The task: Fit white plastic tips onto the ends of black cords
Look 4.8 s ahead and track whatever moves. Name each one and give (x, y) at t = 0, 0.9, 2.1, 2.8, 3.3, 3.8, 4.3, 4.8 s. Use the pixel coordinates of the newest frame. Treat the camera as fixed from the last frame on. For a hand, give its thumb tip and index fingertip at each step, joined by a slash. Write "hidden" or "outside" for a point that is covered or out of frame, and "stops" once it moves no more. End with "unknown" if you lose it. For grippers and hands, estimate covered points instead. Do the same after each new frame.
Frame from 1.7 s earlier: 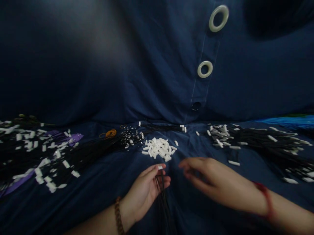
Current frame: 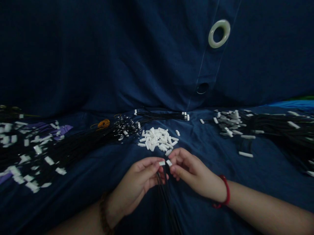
bunch of black cords with a white end: (165, 195) (164, 200) (160, 199) (159, 196) (156, 199) (155, 195) (157, 195) (158, 196)
white plastic tip: (169, 163) (166, 170) (165, 169) (165, 167) (161, 165) (157, 160) (160, 164) (161, 165)
left hand: (161, 163)/(166, 162) (167, 170)/(169, 164) (163, 170)/(165, 164) (161, 168)/(163, 164) (158, 164)/(162, 160) (156, 160)/(159, 156) (159, 163)/(163, 159) (159, 163)/(163, 159)
right hand: (171, 165)/(166, 158) (171, 168)/(170, 172) (172, 171)/(170, 169) (162, 182)/(165, 191) (206, 153)/(204, 160) unknown

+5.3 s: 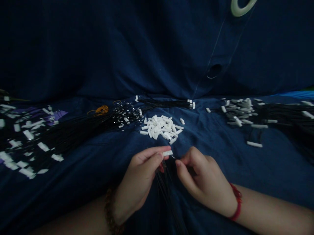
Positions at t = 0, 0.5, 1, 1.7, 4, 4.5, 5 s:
right hand: (178, 163)/(182, 168) (179, 161)/(182, 166) (172, 161)/(178, 171) (172, 156)/(177, 168) unknown

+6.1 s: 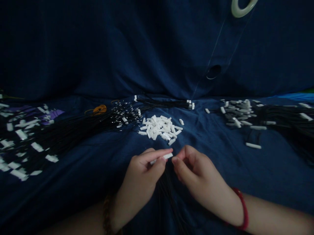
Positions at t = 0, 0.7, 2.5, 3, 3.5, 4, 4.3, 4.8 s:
white plastic tip: (168, 156) (162, 151) (161, 151) (162, 150) (162, 152) stops
left hand: (167, 156)/(173, 150) (161, 151)/(165, 146) stops
right hand: (174, 156)/(176, 167) (188, 205)/(183, 210) unknown

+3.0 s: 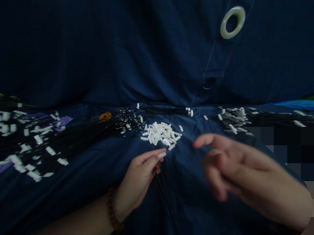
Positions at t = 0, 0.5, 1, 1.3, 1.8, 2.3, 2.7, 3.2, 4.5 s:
right hand: (209, 152)/(195, 153) (174, 162)/(171, 161) (174, 166)/(174, 170) (175, 164)/(174, 170) (177, 162)/(175, 170) (174, 168)/(178, 173) (173, 166)/(177, 173) (173, 164)/(176, 170) (176, 194)/(167, 175)

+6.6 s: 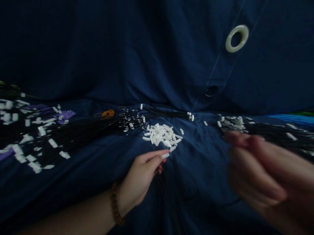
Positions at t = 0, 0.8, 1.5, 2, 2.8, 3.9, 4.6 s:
right hand: (251, 139)/(239, 172) (176, 162)/(175, 169) (173, 160)/(176, 169) (173, 159)/(176, 169) (176, 164)/(175, 164) (177, 188)/(172, 195) (177, 191)/(177, 200)

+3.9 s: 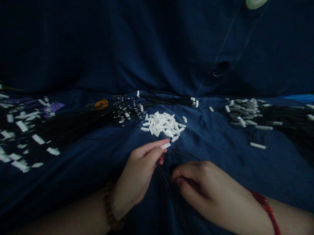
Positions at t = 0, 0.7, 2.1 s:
bunch of black cords with a white end: (167, 181) (168, 181) (165, 188)
left hand: (164, 146)/(168, 140) (165, 146)/(169, 141) (168, 148)/(174, 143)
right hand: (182, 183)/(176, 191) (181, 187)/(181, 196) (248, 181)/(208, 164)

